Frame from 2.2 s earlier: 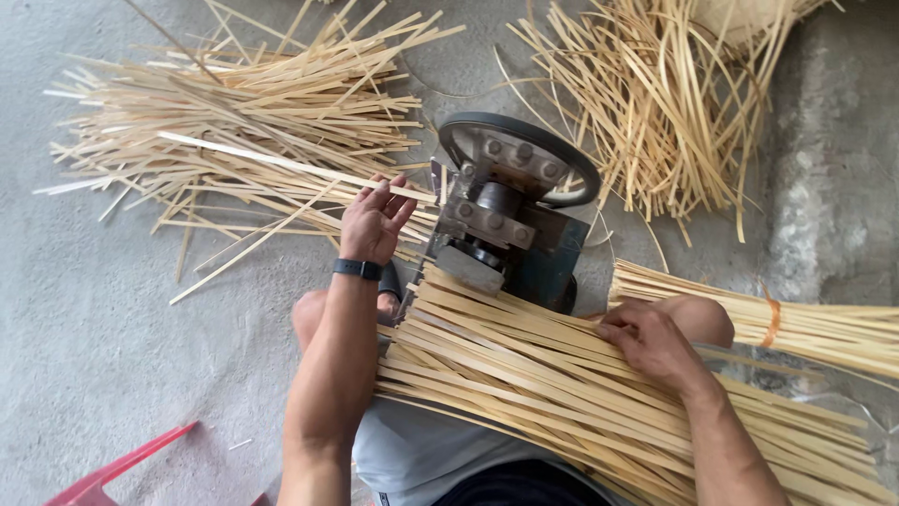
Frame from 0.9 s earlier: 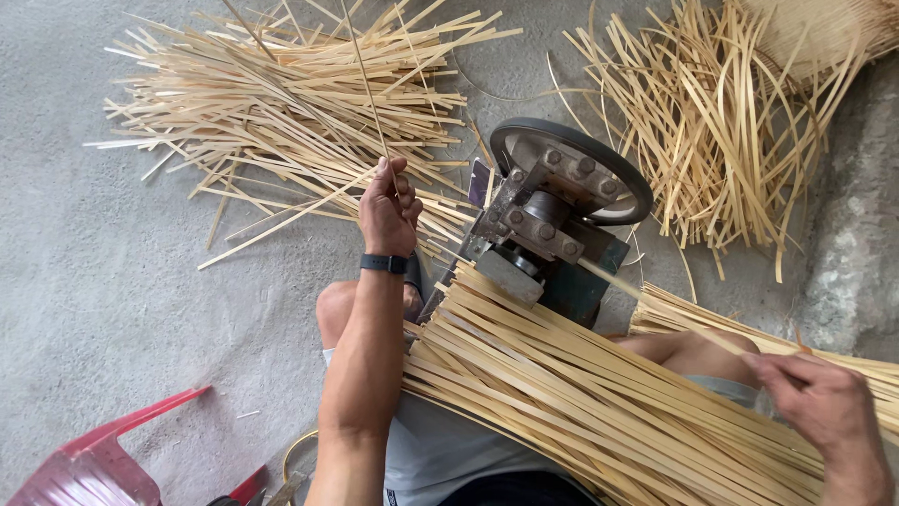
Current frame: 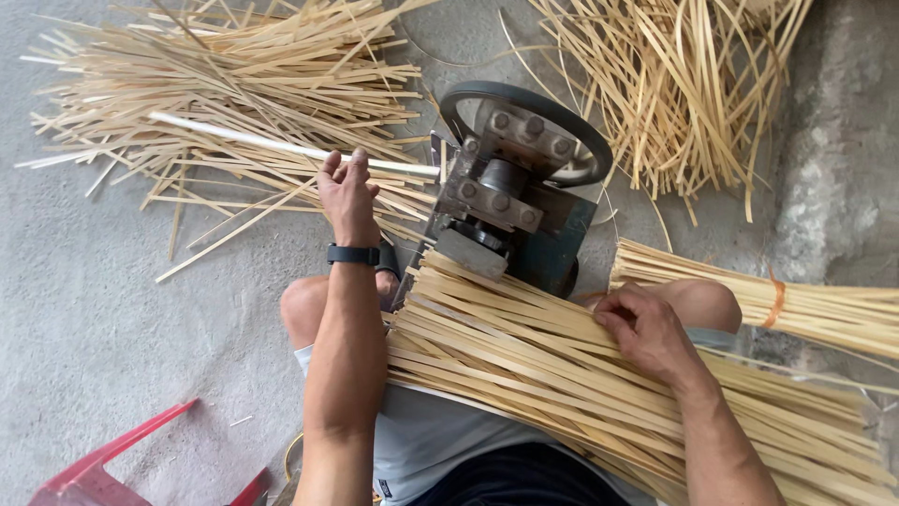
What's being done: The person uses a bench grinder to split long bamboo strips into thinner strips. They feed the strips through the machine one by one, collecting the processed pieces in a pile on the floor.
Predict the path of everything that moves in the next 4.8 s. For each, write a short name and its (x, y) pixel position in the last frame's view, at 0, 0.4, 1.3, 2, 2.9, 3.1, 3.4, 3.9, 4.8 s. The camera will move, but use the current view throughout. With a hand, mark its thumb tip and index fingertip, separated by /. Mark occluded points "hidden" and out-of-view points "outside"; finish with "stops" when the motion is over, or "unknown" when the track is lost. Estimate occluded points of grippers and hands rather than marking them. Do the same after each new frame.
handful of thin bamboo offcuts: hidden hidden hidden hidden hidden hidden (280, 81) (294, 123) (361, 116)
long bamboo strip: hidden (696, 325) (599, 251) hidden hidden hidden hidden hidden hidden
long bamboo strip: hidden hidden hidden hidden (615, 259) (547, 229) (309, 124) hidden hidden
long bamboo strip: hidden hidden hidden hidden hidden hidden hidden (636, 331) (577, 241)
left hand: (359, 151)/(338, 152) (344, 156)/(319, 156) (343, 146)/(356, 148) (332, 149)/(344, 150) (382, 148)/(384, 133) (380, 148)/(392, 127) (388, 145)/(397, 125) (323, 145)/(338, 130) (394, 148)/(406, 133)
right hand: (600, 315)/(601, 310) (646, 329)/(647, 313) (644, 276)/(650, 270) (611, 330)/(616, 317) (652, 281)/(659, 278) (653, 283)/(661, 275) (595, 331)/(597, 319) (637, 334)/(640, 327) (645, 273)/(647, 265)

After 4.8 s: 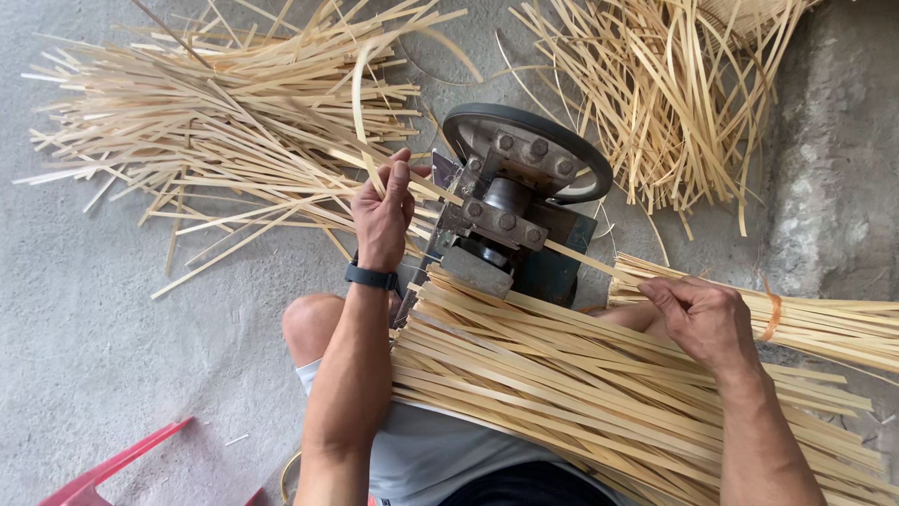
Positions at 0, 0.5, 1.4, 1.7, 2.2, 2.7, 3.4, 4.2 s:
handful of thin bamboo offcuts: (362, 134) (328, 134) (316, 117) (311, 122) (324, 153) (327, 129) (336, 142) (288, 149)
long bamboo strip: (576, 256) (331, 137) hidden hidden hidden hidden hidden hidden
long bamboo strip: hidden (661, 329) (559, 239) (559, 239) hidden hidden hidden hidden
long bamboo strip: hidden hidden (649, 338) (705, 315) (583, 251) (583, 251) hidden hidden
long bamboo strip: hidden hidden hidden hidden hidden (695, 328) (575, 254) hidden
left hand: (395, 164)/(407, 150) (375, 159)/(392, 147) (349, 156)/(377, 156) (350, 155)/(376, 156) (355, 156)/(377, 156) (349, 157)/(374, 159) (383, 158)/(394, 164) (305, 162)/(335, 150)
right hand: (644, 287)/(646, 280) (626, 332)/(626, 327) (589, 327)/(590, 320) (681, 310)/(677, 307) (575, 309)/(579, 290) (684, 328)/(684, 323) (636, 284)/(642, 277) (647, 345)/(644, 339)

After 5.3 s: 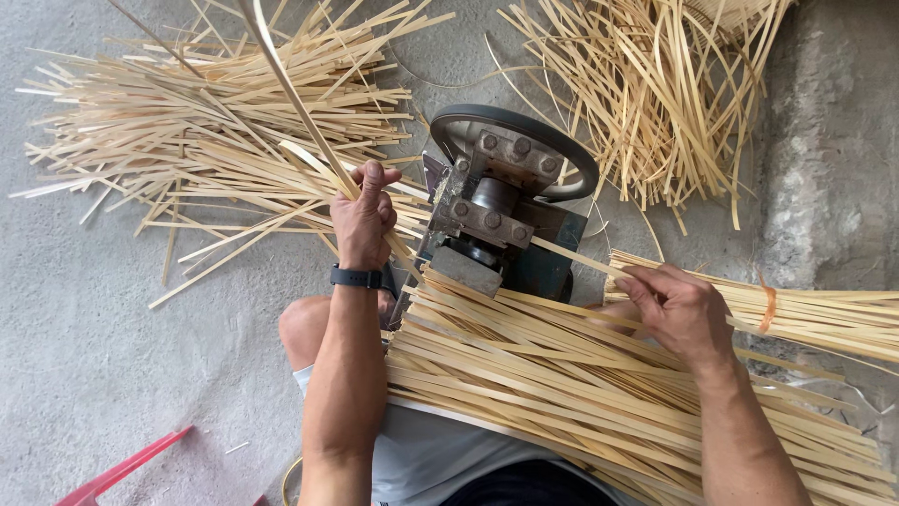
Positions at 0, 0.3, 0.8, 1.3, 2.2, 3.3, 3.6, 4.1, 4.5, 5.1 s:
large loose bundle of bamboo strips: (611, 394) (611, 394) (611, 394) (611, 394) (611, 394) (611, 394) (621, 407) (648, 392) outside (572, 372)
handful of thin bamboo offcuts: (320, 141) (301, 139) (300, 155) (311, 164) (322, 135) hidden hidden hidden hidden hidden
long bamboo strip: (576, 257) (307, 161) hidden hidden hidden hidden hidden hidden hidden hidden
long bamboo strip: hidden (649, 334) (712, 314) (788, 245) (564, 247) hidden hidden hidden hidden hidden
left hand: (367, 164)/(379, 173) (333, 163)/(362, 163) (340, 163)/(351, 156) (347, 160)/(351, 165) (375, 163)/(378, 156) unknown
right hand: (618, 284)/(624, 269) (603, 334)/(605, 317) (687, 309)/(685, 292) outside/(893, 328) (689, 297)/(677, 289) (541, 450)/(543, 450) outside (606, 393)/(627, 379) outside (486, 361)/(482, 298)

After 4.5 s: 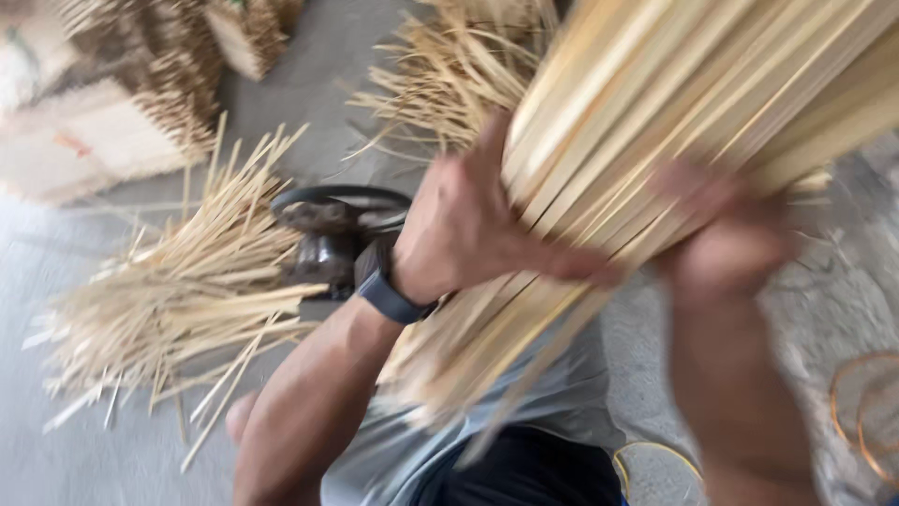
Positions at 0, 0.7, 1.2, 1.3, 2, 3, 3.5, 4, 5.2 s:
large loose bundle of bamboo strips: (618, 169) (525, 348) (548, 337) (546, 337) (560, 332) (552, 342) (531, 340) stops
long bamboo strip: hidden hidden hidden hidden hidden (573, 300) (596, 245) (474, 258) hidden
left hand: (593, 284)/(523, 124) (509, 364)/(518, 347) (471, 376)/(485, 375) (472, 376)/(484, 374) (342, 333)/(354, 337) (349, 325)/(368, 329) (335, 323)/(318, 321) (296, 260)/(305, 255) (310, 301)/(315, 297)
right hand: (689, 174)/(736, 91) (451, 376)/(433, 326) (497, 324)/(498, 314) (502, 328)/(504, 318) (557, 254)/(562, 252) (543, 314)/(543, 311) (548, 257)/(560, 247) (517, 282)/(516, 254) (518, 286)/(521, 276)

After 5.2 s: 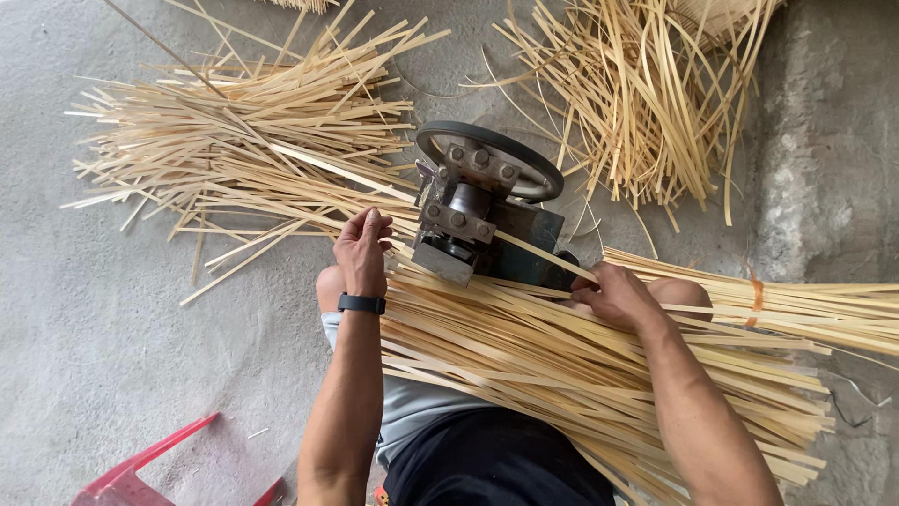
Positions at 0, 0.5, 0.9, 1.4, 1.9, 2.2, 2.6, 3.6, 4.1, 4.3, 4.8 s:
small bunch of thin bamboo peelings: hidden hidden hidden hidden (272, 142) (256, 173) (262, 142) (295, 142) (326, 130) (332, 130) (320, 133)
long bamboo strip: hidden (670, 305) (683, 295) (549, 247) hidden hidden hidden hidden hidden hidden hidden
long bamboo strip: hidden hidden hidden hidden hidden (661, 302) (694, 298) (303, 156) hidden hidden hidden
long bamboo strip: hidden hidden hidden hidden hidden hidden hidden (654, 317) (671, 298) (568, 258) (568, 258)
left hand: (372, 211)/(377, 208) (375, 209)/(379, 207) (386, 201)/(389, 197) (388, 193)/(386, 189) (333, 152)/(348, 140) (318, 191)/(337, 179) (340, 184)/(352, 187) (368, 183)/(375, 184) (389, 180)/(393, 176) (384, 174)/(393, 174) (375, 176)/(384, 178)
right hand: (572, 294)/(577, 287) (646, 309)/(648, 304) (686, 304)/(692, 299) (603, 294)/(606, 285) (620, 311)/(619, 309) (651, 302)/(646, 300) (721, 310)/(734, 315) (639, 313)/(639, 315) (608, 275)/(617, 268) (562, 299)/(567, 282) (601, 316)/(602, 317)

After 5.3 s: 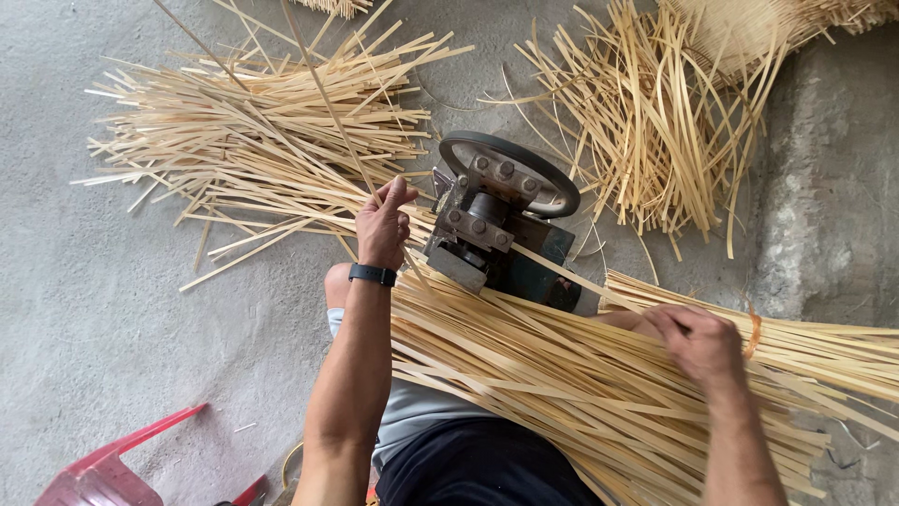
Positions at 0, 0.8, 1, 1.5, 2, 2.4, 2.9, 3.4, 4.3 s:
small bunch of thin bamboo peelings: (340, 129) (362, 130) (328, 138) (344, 152) (360, 150) (365, 153) (358, 154) (374, 151) (341, 148)
long bamboo strip: (660, 318) (320, 182) hidden hidden hidden hidden hidden hidden hidden
long bamboo strip: hidden hidden (622, 327) (616, 297) (485, 225) hidden hidden hidden hidden
long bamboo strip: hidden hidden hidden hidden hidden hidden (696, 347) (576, 272) hidden
left hand: (396, 181)/(404, 181) (394, 170)/(411, 172) (365, 169)/(386, 168) (369, 176)/(392, 178) (384, 178)/(402, 184) (390, 179)/(404, 186) (387, 180)/(395, 190) (409, 180)/(415, 181) (393, 178)/(397, 179)
right hand: (651, 317)/(652, 314) (567, 326)/(570, 321) (601, 328)/(600, 326) (594, 286)/(598, 281) (545, 331)/(550, 328) (578, 350)/(583, 346) (692, 357)/(695, 351) (574, 313)/(584, 293) (607, 296)/(613, 287)

